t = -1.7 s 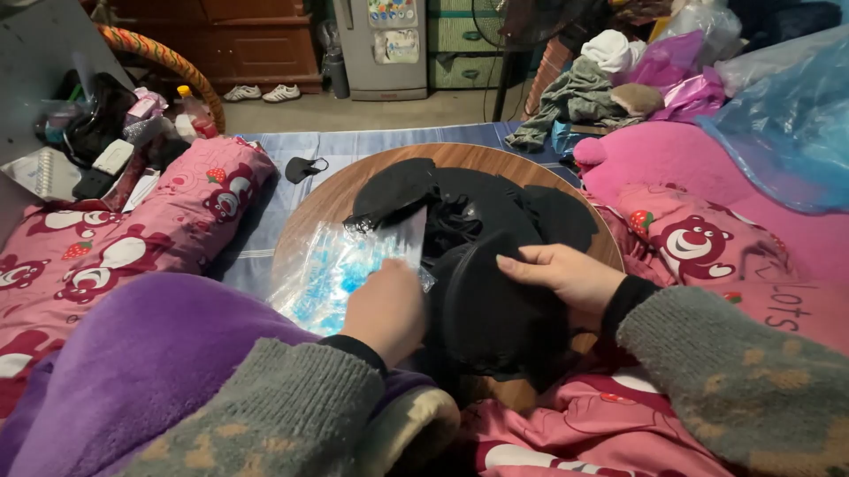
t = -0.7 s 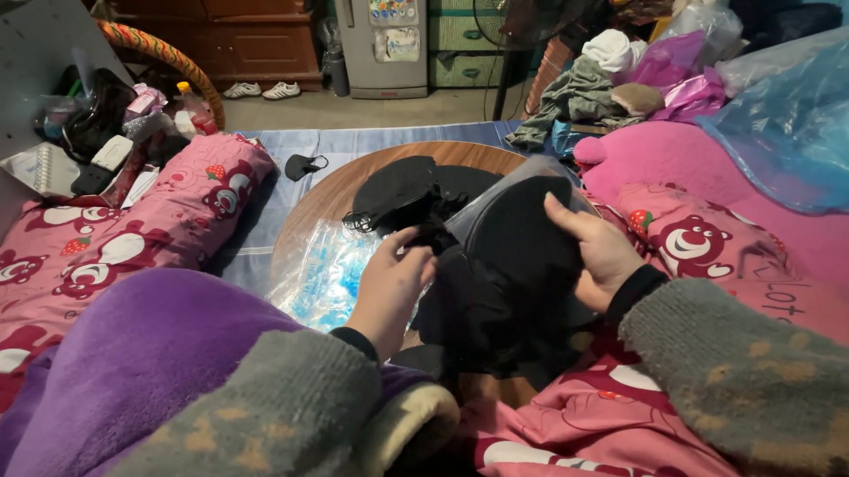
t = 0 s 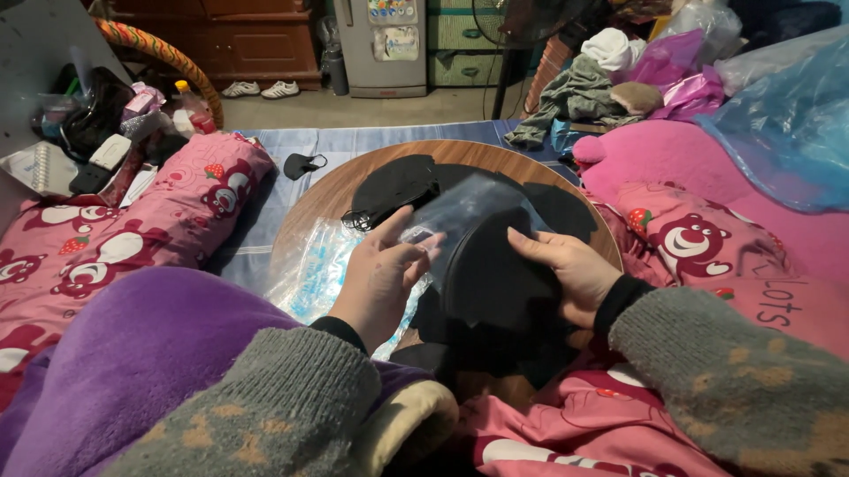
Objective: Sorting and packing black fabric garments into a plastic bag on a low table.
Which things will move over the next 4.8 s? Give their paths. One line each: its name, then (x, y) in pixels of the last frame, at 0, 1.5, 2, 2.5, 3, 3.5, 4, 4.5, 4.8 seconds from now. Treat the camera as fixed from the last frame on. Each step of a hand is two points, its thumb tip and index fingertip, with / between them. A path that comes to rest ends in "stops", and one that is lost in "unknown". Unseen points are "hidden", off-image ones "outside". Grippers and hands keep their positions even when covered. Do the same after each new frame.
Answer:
stack of black fabric masks: (497, 278) (521, 280) (502, 291) (501, 304) (492, 290) (504, 277) stops
clear plastic bag: (458, 232) (452, 226) (406, 171) (458, 214) (447, 204) (452, 194) (448, 202) (464, 218) (462, 227)
left hand: (425, 250)/(404, 204) (397, 210)/(424, 218) (388, 180)/(394, 171) (456, 257)/(460, 226) (451, 239)/(452, 202) (475, 257)/(479, 209) (460, 250)/(462, 213) (506, 282)/(505, 243) (483, 261)/(481, 224)
right hand: (501, 228)/(497, 246) (509, 243)/(508, 252) (491, 265)/(487, 259) (484, 280)/(475, 266) (474, 260)/(467, 247) (494, 218)/(495, 228) (489, 232)/(482, 230) (488, 230)/(497, 224) (476, 241)/(478, 240)

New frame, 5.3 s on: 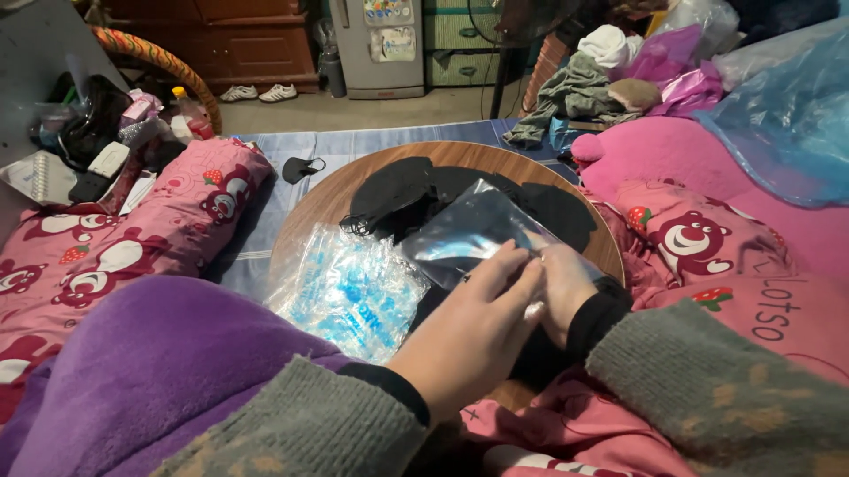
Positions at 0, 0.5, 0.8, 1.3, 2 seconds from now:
stack of black fabric masks: (494, 265) (493, 274) (491, 285) (469, 247) (490, 229)
clear plastic bag: (475, 238) (500, 270) (495, 280) (465, 238) (490, 220)
left hand: (537, 308)/(543, 268) (410, 216)/(425, 229) (445, 238)/(467, 271) (415, 212)/(430, 224) (416, 207)/(449, 228)
right hand: (488, 239)/(486, 240) (480, 261)/(490, 252) (484, 274)/(493, 259) (580, 179)/(557, 218) (524, 203)/(522, 207)

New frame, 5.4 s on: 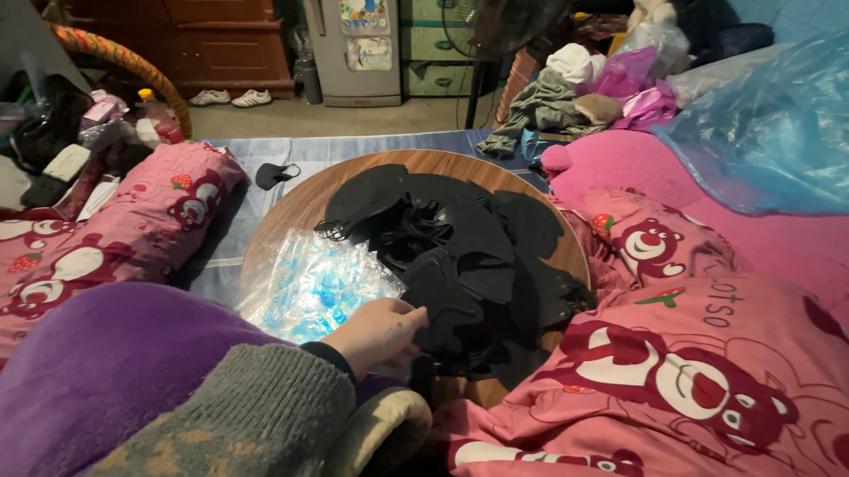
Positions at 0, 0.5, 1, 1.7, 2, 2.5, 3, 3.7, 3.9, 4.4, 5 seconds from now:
stack of black fabric masks: (444, 294) (444, 294) (444, 294) (461, 292) (458, 305) (422, 266) (427, 274) (419, 272) (421, 273) (410, 269) (421, 262)
black fabric mask: hidden hidden hidden hidden hidden (497, 250) (490, 251) (493, 251) (494, 251) (526, 224) (442, 252)
left hand: (432, 311)/(413, 319) (444, 335)/(437, 358) (470, 380)/(446, 392) (418, 236)/(452, 289) (478, 293)/(474, 320) (409, 241)/(424, 261) (428, 255)/(432, 269) (404, 252)/(409, 266) (405, 255)/(409, 268) (392, 244)/(405, 259) (422, 240)/(425, 263)

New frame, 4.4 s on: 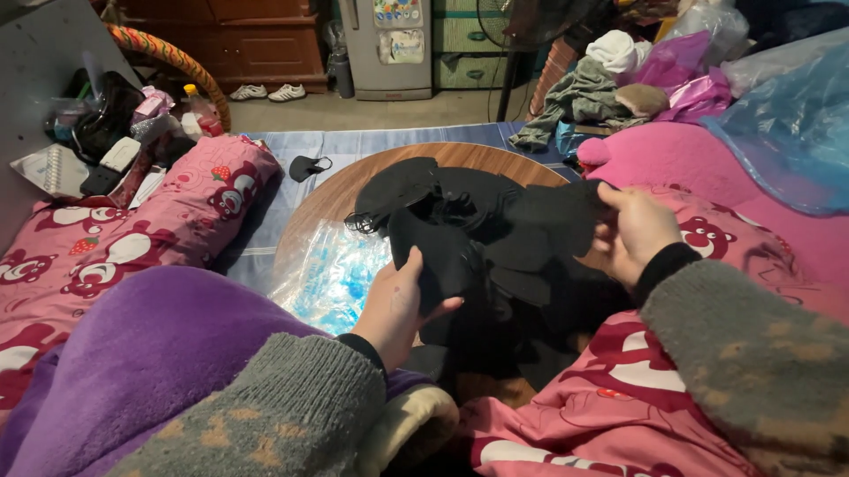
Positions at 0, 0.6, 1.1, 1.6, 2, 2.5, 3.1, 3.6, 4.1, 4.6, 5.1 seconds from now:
stack of black fabric masks: (435, 262) (446, 256) (415, 244) (421, 245) (409, 234) (358, 224) (434, 242) (468, 261) (475, 273) (470, 277) (482, 271)
black fabric mask: (557, 219) (468, 247) hidden hidden hidden hidden hidden hidden hidden hidden hidden
black fabric mask: (427, 360) (427, 360) (427, 360) (424, 360) (440, 357) (494, 229) (462, 241) hidden hidden hidden hidden
left hand: (417, 237)/(430, 253) (447, 233)/(450, 257) (401, 231)/(427, 232) (406, 234)/(435, 237) (396, 229)/(425, 231) (352, 208)/(379, 211) (422, 207)/(444, 236) (471, 246)/(472, 268) (506, 253)/(499, 282) (480, 237)/(475, 263) (495, 267)/(506, 292)
right hand: (597, 184)/(601, 200) (461, 284)/(468, 287) (454, 389)/(428, 380) (452, 384)/(451, 380) (461, 350)/(445, 341) (528, 222)/(525, 216) (468, 260)/(477, 261) (477, 234)/(480, 219) (479, 238)/(486, 223) (481, 243)/(480, 220) (489, 249)/(483, 228)

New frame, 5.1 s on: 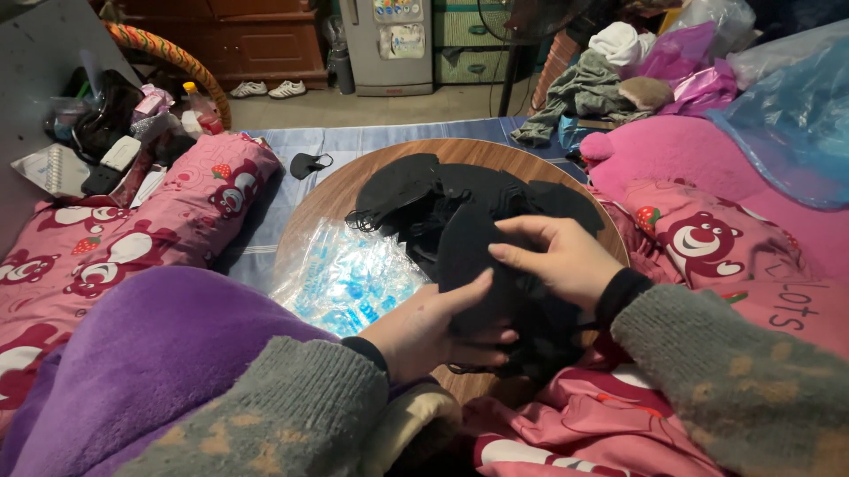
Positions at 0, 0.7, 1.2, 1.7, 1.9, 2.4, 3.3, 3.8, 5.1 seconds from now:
stack of black fabric masks: (484, 272) (489, 301) (484, 295) (480, 295) (480, 296) (484, 297) (466, 280) (431, 265) (430, 267)
black fabric mask: hidden hidden hidden hidden hidden hidden hidden (524, 251) (542, 219)
left hand: (497, 268)/(509, 293) (498, 272)/(487, 277) (496, 250)/(501, 286) (488, 253)/(492, 286) (483, 248)/(489, 288) (485, 235)/(498, 286) (461, 230)/(446, 279) (406, 220)/(431, 259) (404, 226)/(430, 260)
right hand: (491, 249)/(486, 227) (462, 255)/(451, 226) (476, 243)/(465, 206) (466, 252)/(461, 209) (475, 249)/(471, 209) (486, 250)/(467, 221) (479, 274)/(474, 222) (545, 240)/(567, 229) (567, 200)/(598, 159)

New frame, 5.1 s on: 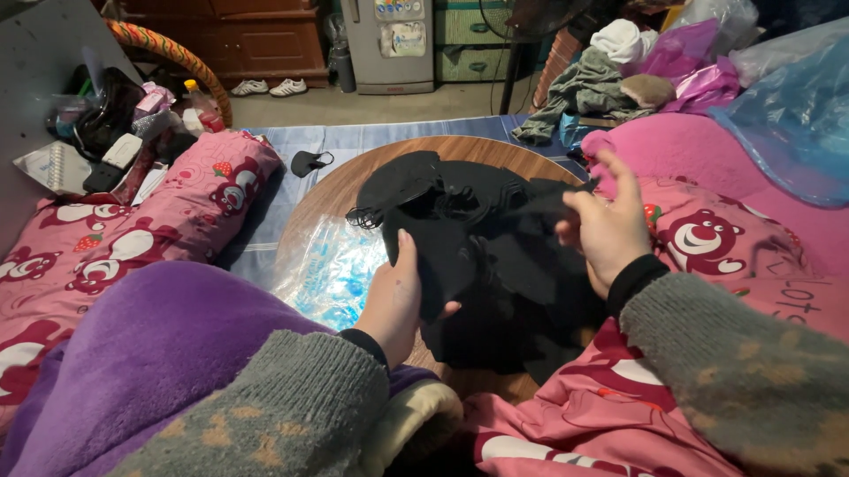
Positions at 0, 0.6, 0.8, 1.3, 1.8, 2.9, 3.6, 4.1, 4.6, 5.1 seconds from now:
stack of black fabric masks: (431, 262) (426, 257) (432, 260) (459, 273) (481, 287) (471, 273) (427, 259) stops
black fabric mask: (544, 215) (459, 235) (468, 247) (499, 243) (482, 274) hidden hidden hidden hidden hidden
black fabric mask: hidden hidden hidden hidden hidden hidden (520, 255) (524, 257) (537, 220) (482, 241)
left hand: (406, 221)/(431, 256) (434, 229)/(444, 258) (439, 229)/(447, 258) (462, 228)/(473, 269) (440, 210)/(486, 259) (478, 246)/(478, 276) (422, 225)/(434, 251) (425, 228)/(435, 254) (420, 232)/(429, 255) (465, 228)/(459, 256)
right hand: (568, 196)/(600, 155) (466, 275)/(453, 257) (487, 246)/(475, 242) (511, 209)/(513, 203) (478, 242)/(482, 232) (482, 269)/(476, 230) (527, 274)/(553, 249) (527, 277)/(547, 265) (556, 207)/(568, 211) (500, 229)/(516, 239)

